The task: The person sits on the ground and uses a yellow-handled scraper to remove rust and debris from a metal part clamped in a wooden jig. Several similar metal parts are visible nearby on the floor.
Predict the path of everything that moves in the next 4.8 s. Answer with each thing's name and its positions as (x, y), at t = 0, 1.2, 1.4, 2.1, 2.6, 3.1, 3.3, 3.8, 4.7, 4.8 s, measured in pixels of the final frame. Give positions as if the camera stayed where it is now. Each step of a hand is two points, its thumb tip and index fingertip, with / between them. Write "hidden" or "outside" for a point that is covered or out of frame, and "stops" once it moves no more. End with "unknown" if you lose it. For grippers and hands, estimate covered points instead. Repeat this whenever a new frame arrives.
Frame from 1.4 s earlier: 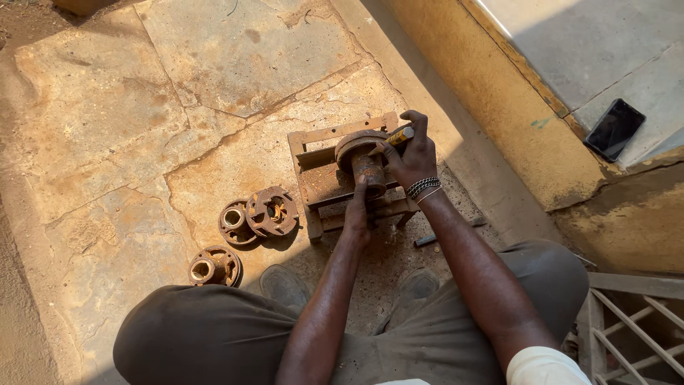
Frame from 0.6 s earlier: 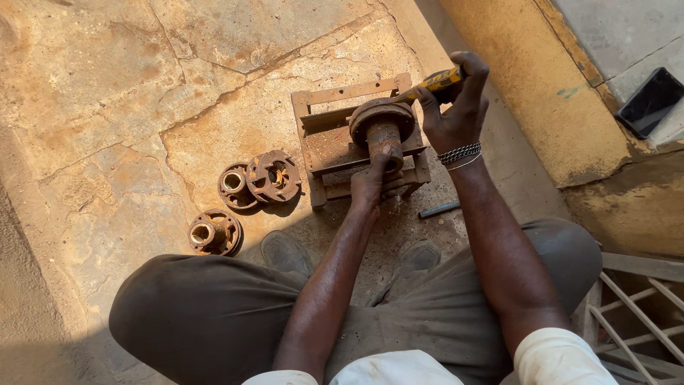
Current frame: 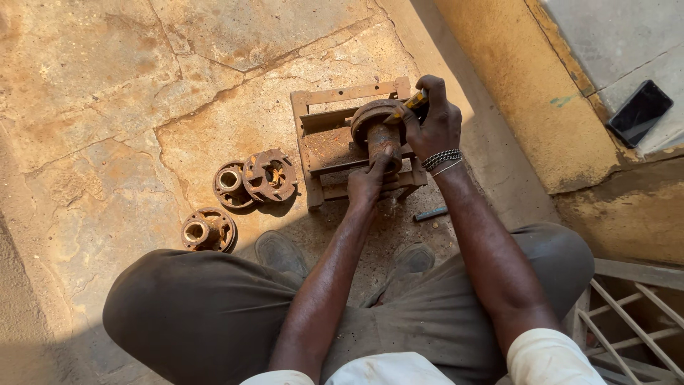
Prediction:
yellow-handled scraper: (408, 106) (442, 88) (418, 105) (405, 111) (435, 91) (397, 114) (398, 115) (392, 127) (401, 127) (399, 129)
rusty flanged metal hub: (382, 134) (373, 132) (373, 133) (378, 133) (376, 129) (359, 128) (356, 127) (354, 124) (363, 135) (360, 133)
left hand: (390, 152)/(387, 171) (375, 153)/(382, 166) (376, 149)/(383, 164) (387, 151)/(385, 167) (377, 150)/(383, 166) (364, 149)/(387, 160) (361, 146)/(387, 159) (376, 147)/(376, 164) (381, 163)/(352, 153) (379, 158)/(342, 149)
right hand: (404, 99)/(431, 78) (428, 90)/(453, 84) (417, 95)/(441, 77) (408, 102)/(423, 86) (422, 96)/(443, 81) (399, 115)/(416, 86) (394, 118)/(417, 89) (384, 134)/(386, 120) (394, 127)/(399, 121) (390, 132)/(396, 124)

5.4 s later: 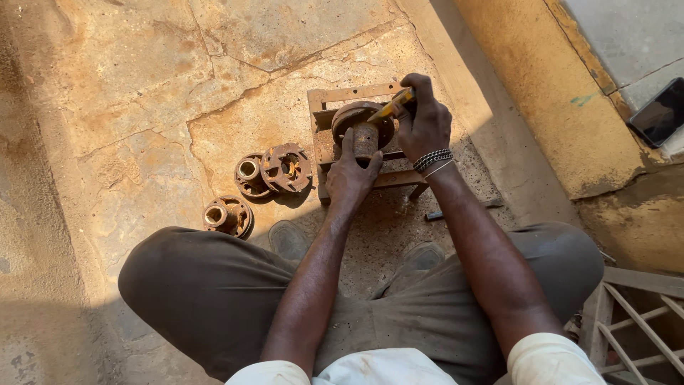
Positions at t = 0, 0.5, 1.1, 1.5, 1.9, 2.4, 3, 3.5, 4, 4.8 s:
yellow-handled scraper: (392, 105) (403, 99) (388, 103) (418, 81) (423, 83) (400, 105) (388, 114) (418, 91) (396, 111) (386, 109)
left hand: (380, 154)/(343, 127) (378, 154)/(349, 128) (382, 151)/(348, 125) (383, 153)/(351, 128) (382, 155)/(350, 129) (387, 155)/(354, 127) (388, 159)/(355, 128) (388, 159)/(356, 129) (388, 161)/(357, 128) (392, 164)/(354, 132)
right hand: (401, 98)/(414, 79) (394, 99)/(420, 67) (385, 99)/(404, 71) (403, 85)/(428, 64) (404, 91)/(431, 72) (398, 100)/(421, 78) (385, 113)/(398, 93) (404, 97)/(424, 82) (397, 110)/(410, 89) (384, 113)/(388, 102)

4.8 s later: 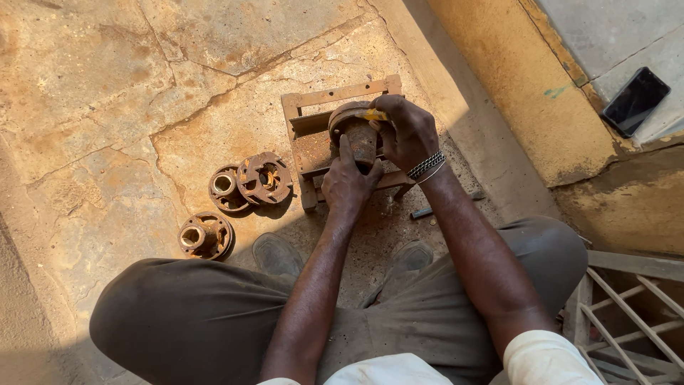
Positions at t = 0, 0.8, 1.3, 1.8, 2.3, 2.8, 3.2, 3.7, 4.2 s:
yellow-handled scraper: (373, 114) (414, 92) (385, 113) (400, 107) (417, 102) (403, 104) (418, 93) (401, 110) (431, 90)
rusty flanged metal hub: (358, 133) (357, 131) (358, 132) (369, 126) (371, 134) stops
left hand: (382, 167)/(339, 137) (372, 159)/(343, 135) (371, 154)/(343, 133) (381, 149)/(347, 125) (383, 159)/(349, 134) stops
right hand: (371, 118)/(375, 108) (410, 94)/(435, 72) (379, 114)/(396, 90) (388, 113)/(410, 91) (402, 97)/(430, 80) (396, 97)/(416, 78) (406, 96)/(427, 80) (402, 100)/(421, 86) (413, 94)/(440, 83)

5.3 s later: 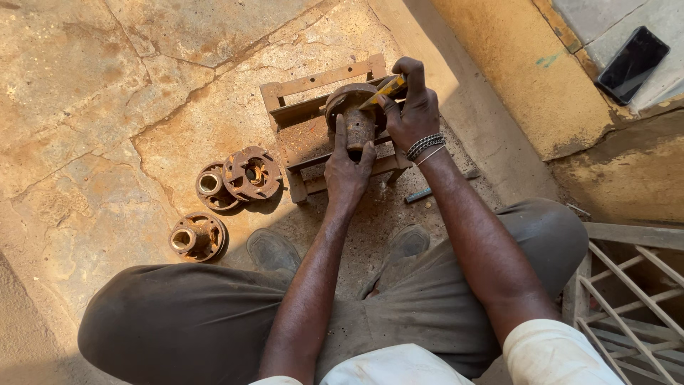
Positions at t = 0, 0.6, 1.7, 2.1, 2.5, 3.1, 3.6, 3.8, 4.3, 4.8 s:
yellow-handled scraper: (385, 91) (410, 78) (385, 102) (383, 100) (390, 88) (384, 97) (367, 111) (377, 98) (360, 109) (397, 77)
right hand: (388, 82)/(411, 61) (395, 81)/(418, 67) (386, 95)/(405, 75) (380, 97)/(397, 80) (380, 92)/(398, 78) (379, 95)/(390, 81) (375, 103)/(383, 85) (370, 99)/(382, 87) (367, 106)/(363, 89) (392, 81)/(407, 65)

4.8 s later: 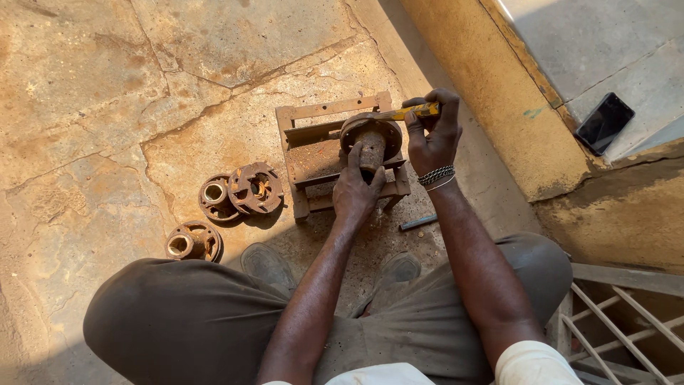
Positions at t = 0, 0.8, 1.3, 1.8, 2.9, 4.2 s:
yellow-handled scraper: (413, 111) (382, 126) (393, 119) (428, 108) (405, 113) (411, 107)
right hand: (406, 114)/(422, 102) (392, 124)/(393, 108) (393, 122)/(401, 99) (413, 110)/(447, 92) (396, 113)/(413, 95) (400, 108)/(421, 94)

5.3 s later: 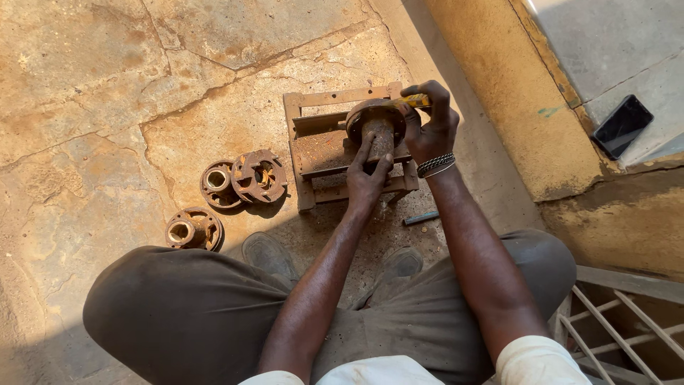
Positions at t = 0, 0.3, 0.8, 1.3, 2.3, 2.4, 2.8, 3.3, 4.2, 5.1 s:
yellow-handled scraper: (411, 102) (414, 100) (409, 106) (406, 114) (412, 117) (423, 110) (426, 107) (403, 122) (395, 123) (403, 122)
left hand: (390, 158)/(369, 135) (391, 158)/(371, 135) (390, 159)/(370, 135) (391, 161)/(371, 138) (392, 160)/(364, 132) (388, 162)/(362, 138) (391, 163)/(353, 138) (394, 161)/(357, 136) stops
right hand: (401, 104)/(417, 86) (401, 103)/(421, 87) (405, 102)/(420, 82) (413, 110)/(430, 93) (417, 112)/(434, 94) (419, 108)/(438, 90) (415, 110)/(435, 94) (407, 116)/(422, 98) (395, 120)/(403, 104) (406, 118)/(419, 104)

